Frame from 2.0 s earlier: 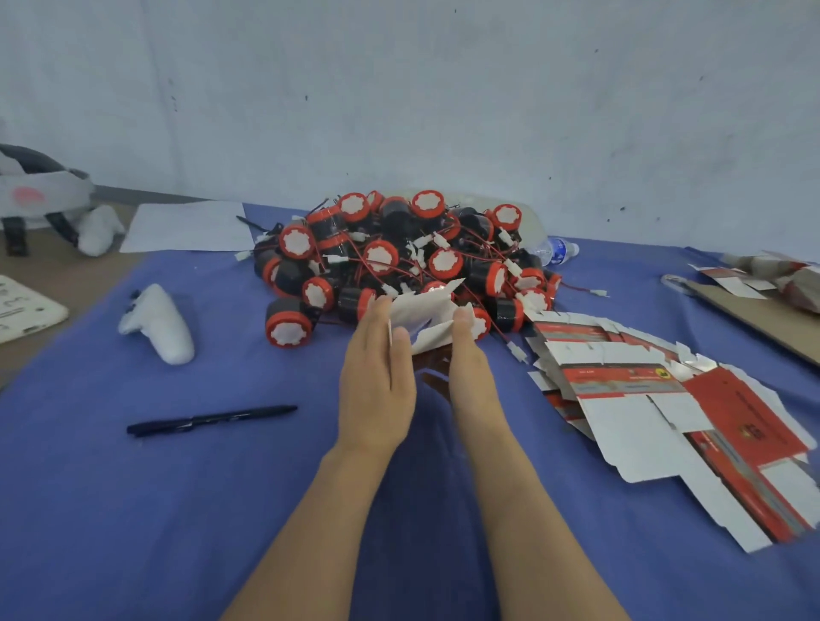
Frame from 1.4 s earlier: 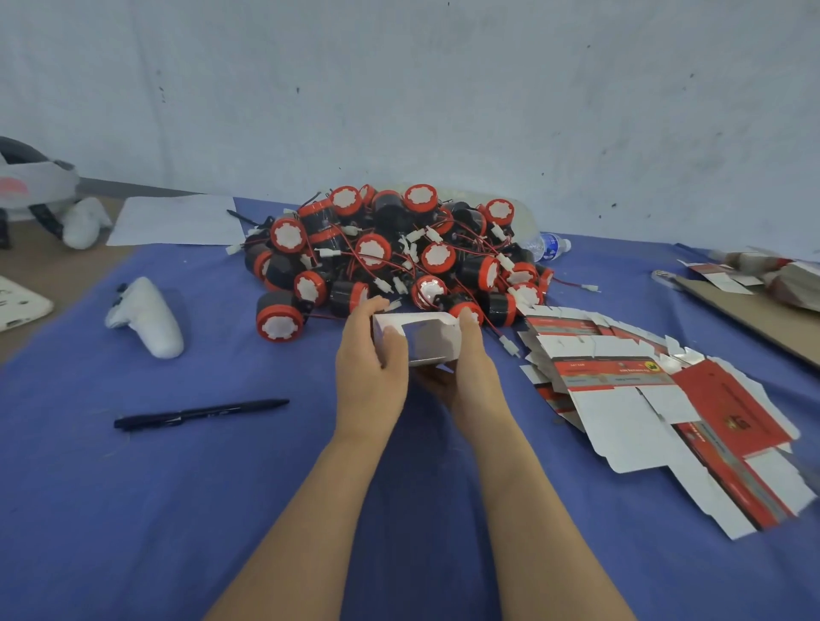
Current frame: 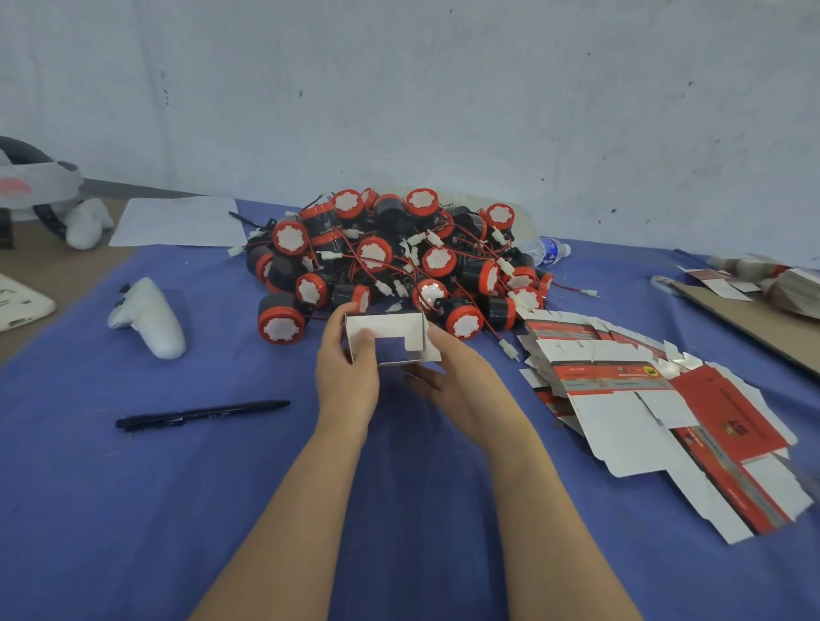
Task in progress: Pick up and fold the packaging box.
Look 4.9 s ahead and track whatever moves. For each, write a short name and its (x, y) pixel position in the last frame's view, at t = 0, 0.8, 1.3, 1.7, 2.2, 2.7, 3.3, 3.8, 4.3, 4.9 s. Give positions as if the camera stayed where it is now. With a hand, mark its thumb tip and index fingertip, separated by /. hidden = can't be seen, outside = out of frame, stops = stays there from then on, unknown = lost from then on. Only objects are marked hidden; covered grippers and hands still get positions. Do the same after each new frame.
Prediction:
red and white packaging box: (388, 342) (429, 353) (416, 356) (417, 347) (418, 341) (412, 335) (391, 331) (406, 340) (408, 338) (399, 349)
left hand: (359, 328)/(359, 299) (417, 338)/(409, 301) (398, 349)/(404, 322) (395, 349)/(391, 294) (412, 323)/(411, 337) (397, 335)/(375, 288) (356, 319)/(384, 328) (368, 297)/(406, 297) (404, 321)/(385, 314) (374, 334)/(383, 326)
right hand: (421, 329)/(404, 323) (422, 360)/(436, 327) (411, 358)/(433, 315) (425, 351)/(429, 319) (433, 324)/(414, 327) (411, 342)/(429, 298) (410, 321)/(439, 294) (402, 330)/(400, 339) (379, 369)/(384, 338) (419, 333)/(406, 342)

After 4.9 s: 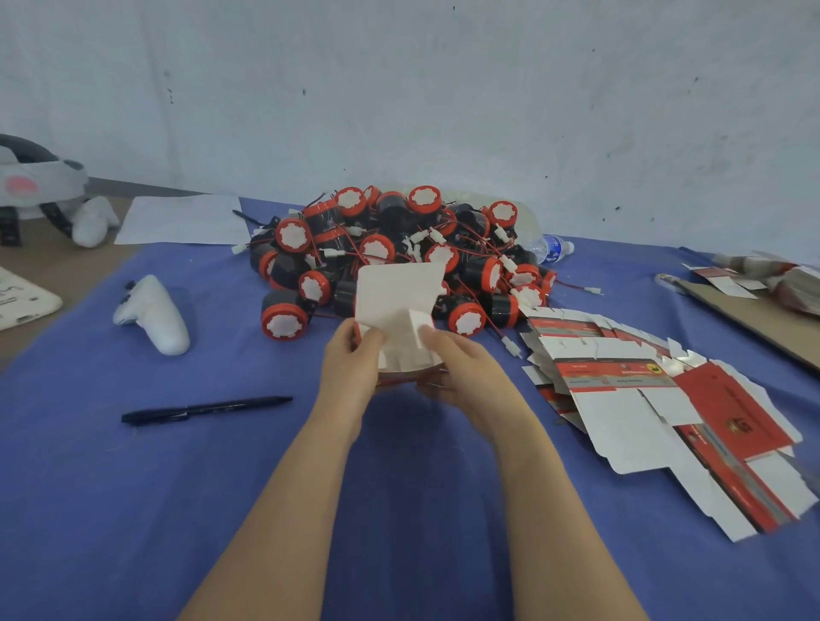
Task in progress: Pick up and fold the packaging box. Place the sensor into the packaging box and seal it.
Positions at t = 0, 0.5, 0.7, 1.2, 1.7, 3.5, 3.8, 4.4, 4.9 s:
red and white packaging box: (401, 346) (419, 333) (432, 334) (400, 327) (393, 338) (299, 292) (431, 345) (414, 363) (422, 368)
red and black wired sensor: (284, 315) (284, 315) (284, 315) (284, 315) (284, 315) (397, 251) (448, 286) (408, 359) (407, 360)
left hand: (376, 331)/(386, 323) (433, 336)/(400, 303) (444, 353)/(385, 309) (315, 308)/(348, 302) (313, 280)/(351, 298) (286, 285)/(286, 283) (439, 361)/(405, 341) (415, 348)/(418, 349) (428, 359)/(398, 352)
right hand: (421, 329)/(409, 339) (436, 330)/(439, 323) (486, 316)/(464, 354) (441, 321)/(432, 318) (447, 301)/(440, 300) (396, 248)/(430, 225) (448, 276)/(447, 256) (431, 331)/(428, 339) (489, 348)/(484, 353)

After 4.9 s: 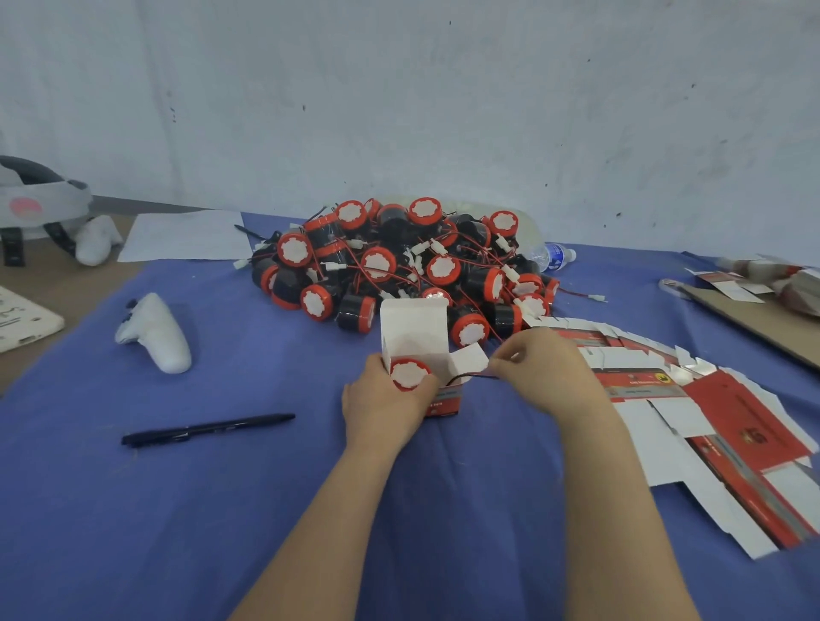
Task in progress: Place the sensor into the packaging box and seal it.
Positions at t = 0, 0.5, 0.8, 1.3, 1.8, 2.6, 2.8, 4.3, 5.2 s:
red and white packaging box: (425, 382) (426, 385) (426, 382) (426, 383) (411, 373) (430, 374) (444, 378) (430, 386) (433, 383)
left hand: (432, 373)/(401, 366) (433, 364)/(402, 367) (430, 369)/(402, 362) (441, 362)/(402, 360) (415, 373)/(396, 375) (445, 366)/(428, 329) (453, 364)/(441, 347) (419, 370)/(395, 369) (404, 344)/(415, 335)
right hand: (493, 361)/(488, 366) (423, 354)/(423, 365) (449, 344)/(478, 304) (441, 355)/(441, 351) (402, 345)/(375, 294) (400, 318)/(388, 278) (430, 297)/(415, 276) (436, 360)/(452, 353) (446, 366)/(455, 322)

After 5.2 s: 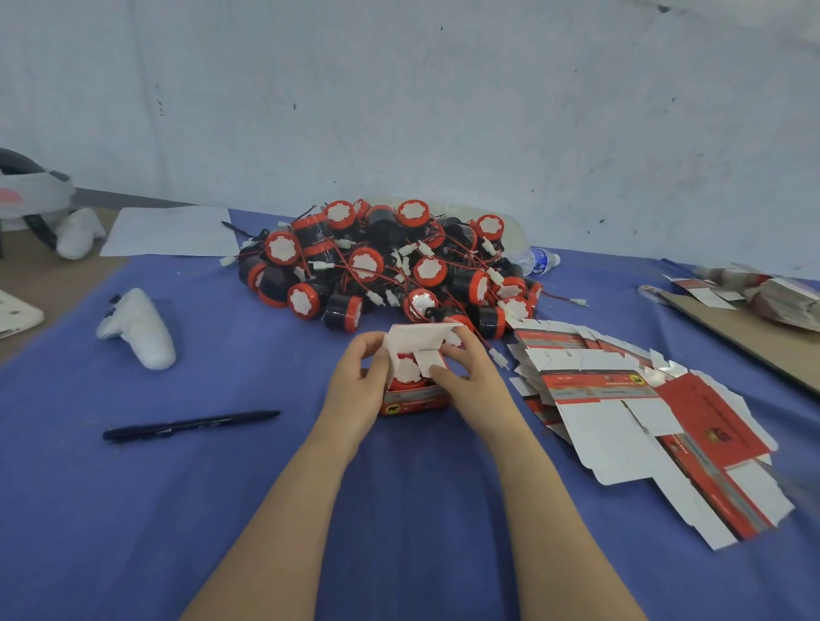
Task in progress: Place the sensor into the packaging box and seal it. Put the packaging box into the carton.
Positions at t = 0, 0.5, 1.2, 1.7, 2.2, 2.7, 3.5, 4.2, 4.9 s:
red and white packaging box: (416, 382) (400, 388) (403, 391) (416, 381) (415, 381) (414, 378) (406, 374) outside hidden
left hand: (389, 343)/(400, 334) (373, 326)/(366, 336) (366, 364)/(397, 362) (396, 363)/(406, 344) (412, 374)/(409, 350) (404, 363)/(407, 350) (394, 364)/(360, 344) outside outside
right hand: (430, 365)/(440, 322) (417, 372)/(440, 317) (419, 372)/(408, 350) (428, 365)/(419, 344) (428, 371)/(426, 344) (428, 357)/(423, 337) (431, 369)/(415, 360) outside outside

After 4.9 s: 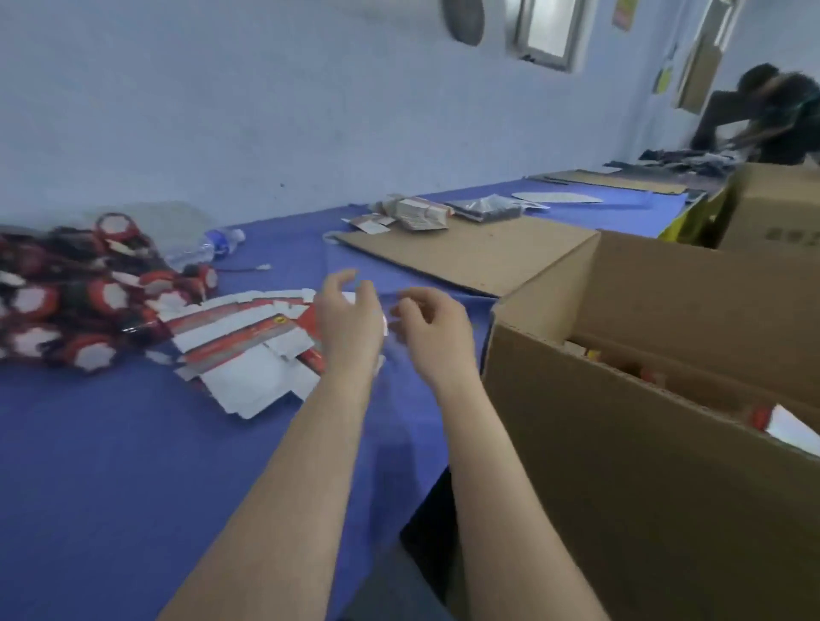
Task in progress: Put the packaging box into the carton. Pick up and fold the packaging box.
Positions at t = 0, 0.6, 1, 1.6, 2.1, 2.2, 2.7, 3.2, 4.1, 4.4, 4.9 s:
red and white packaging box: (243, 352) (248, 343) (250, 337) (72, 286) outside outside outside outside (3, 417) (11, 417) outside
left hand: (362, 283)/(360, 270) (217, 352)/(175, 349) (224, 351)/(224, 337) (15, 247)/outside outside outside outside outside outside outside outside
right hand: (408, 307)/(389, 302) (270, 327)/(297, 318) (292, 316)/(296, 322) (164, 293)/(155, 248) outside outside outside outside (25, 385)/(13, 373) (19, 416)/(15, 377) outside/(9, 378)

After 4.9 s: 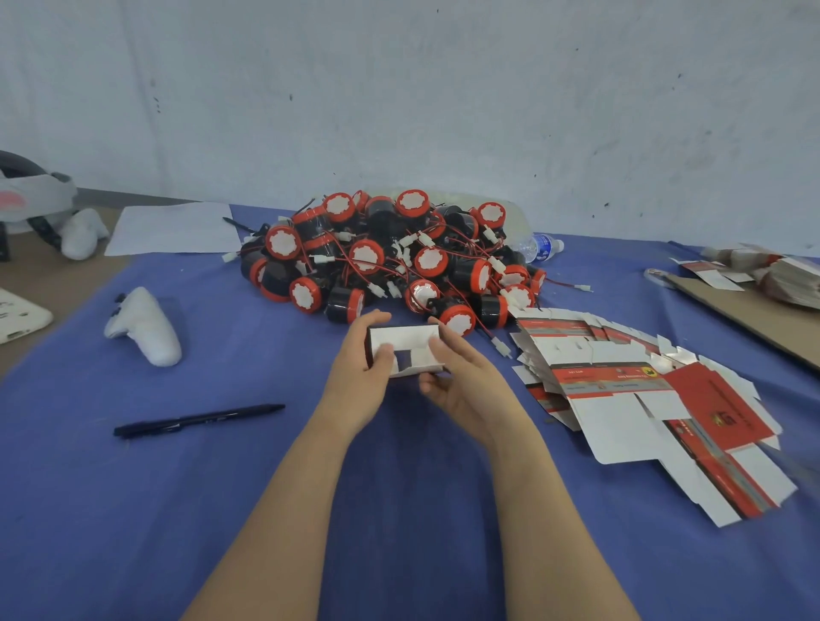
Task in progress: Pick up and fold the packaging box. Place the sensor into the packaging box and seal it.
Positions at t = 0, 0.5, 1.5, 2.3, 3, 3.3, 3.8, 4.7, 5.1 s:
red and white packaging box: (405, 351) (420, 347) (391, 330) (411, 323) (341, 319) (350, 323) (359, 364) (398, 377) (399, 372)
red and black wired sensor: (456, 318) (456, 318) (456, 318) (456, 318) (460, 303) (461, 296) (362, 298) (396, 354) hidden
left hand: (384, 342)/(393, 313) (407, 346)/(405, 308) (363, 315)/(364, 303) (432, 332)/(419, 314) (327, 288)/(329, 295) (339, 294)/(340, 298) (354, 318)/(369, 326) (366, 327)/(377, 363) (382, 320)/(338, 298)
right hand: (421, 341)/(420, 322) (429, 333)/(429, 322) (426, 331)/(423, 302) (392, 365)/(405, 336) (424, 289)/(413, 282) (440, 320)/(444, 297) (395, 284)/(362, 300) (410, 330)/(424, 382) (403, 341)/(447, 344)

